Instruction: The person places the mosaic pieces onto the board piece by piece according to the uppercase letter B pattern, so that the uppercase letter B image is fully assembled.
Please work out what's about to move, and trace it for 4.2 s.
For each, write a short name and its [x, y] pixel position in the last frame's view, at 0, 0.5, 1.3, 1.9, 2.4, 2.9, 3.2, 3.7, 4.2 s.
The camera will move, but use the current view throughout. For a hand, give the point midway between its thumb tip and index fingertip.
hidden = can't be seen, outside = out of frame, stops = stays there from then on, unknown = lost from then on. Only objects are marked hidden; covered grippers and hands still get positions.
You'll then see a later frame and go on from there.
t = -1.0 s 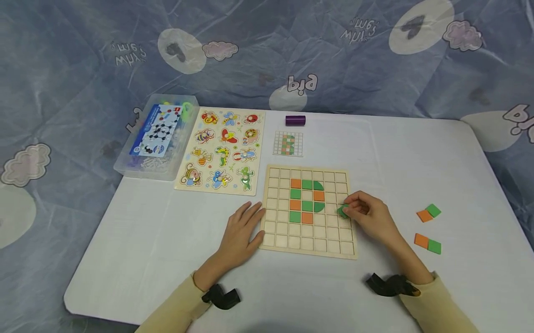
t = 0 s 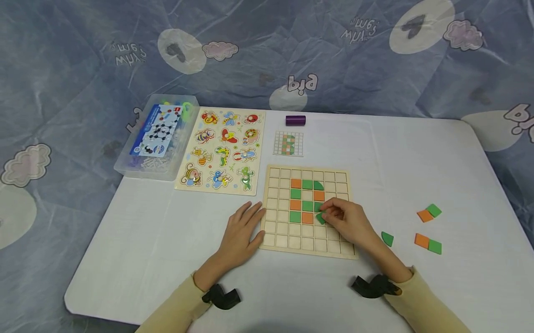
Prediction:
right hand: [329, 215] [325, 217] [336, 211] [387, 217] [433, 218] [439, 216] stops

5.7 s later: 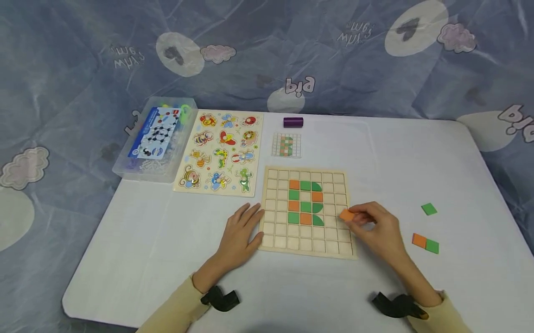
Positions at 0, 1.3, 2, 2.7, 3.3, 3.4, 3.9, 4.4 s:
orange square tile: [346, 216] [293, 231] stops
right hand: [356, 220] [305, 229] [422, 192] [436, 203] [434, 207] [435, 207] [435, 208] [431, 204]

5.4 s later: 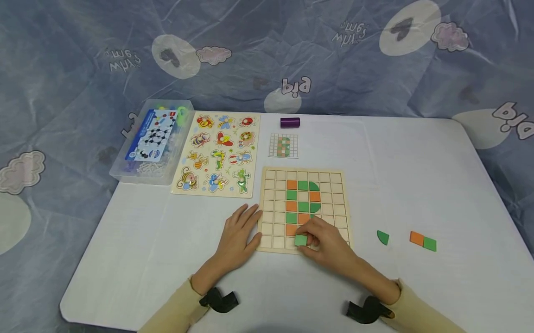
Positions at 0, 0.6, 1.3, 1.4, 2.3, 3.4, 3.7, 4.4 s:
orange square tile: [416, 239] [416, 239] [416, 239] [416, 239] [416, 239] [416, 239] [417, 237] [415, 227]
right hand: [305, 243] [295, 246] [338, 234] [359, 231] [421, 232] [421, 236] [422, 237] [419, 230]

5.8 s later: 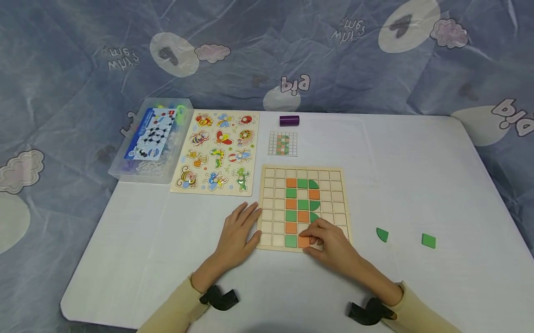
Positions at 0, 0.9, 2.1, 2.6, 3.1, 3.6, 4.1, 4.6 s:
green square tile: [428, 240] [428, 240] [428, 240] [428, 240] [428, 240] [428, 238] [394, 228] [324, 227]
right hand: [309, 244] [384, 228] [433, 233] [434, 236] [434, 239] [433, 238] [397, 230] [330, 230]

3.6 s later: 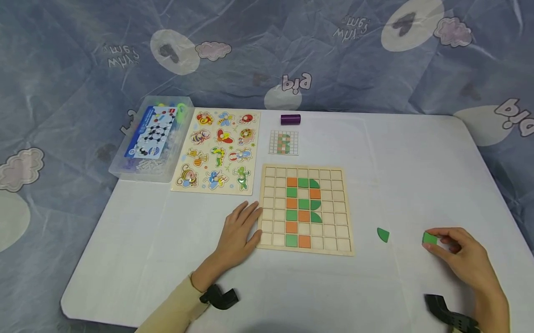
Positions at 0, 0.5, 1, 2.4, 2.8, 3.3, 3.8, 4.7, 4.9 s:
green square tile: [430, 239] [395, 228] [325, 227] [317, 229] stops
right hand: [435, 238] [399, 231] [331, 230] [386, 229] [394, 230] stops

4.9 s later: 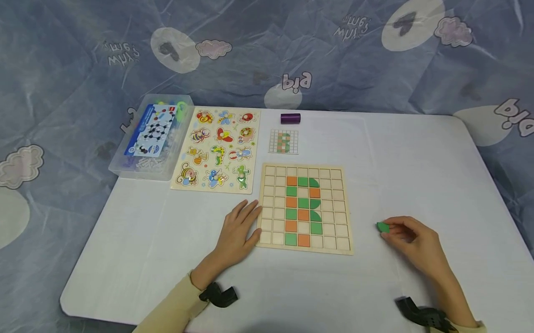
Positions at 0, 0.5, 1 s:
green quarter-circle tile: [383, 227] [342, 229] [315, 239]
right hand: [391, 231] [349, 228] [323, 238]

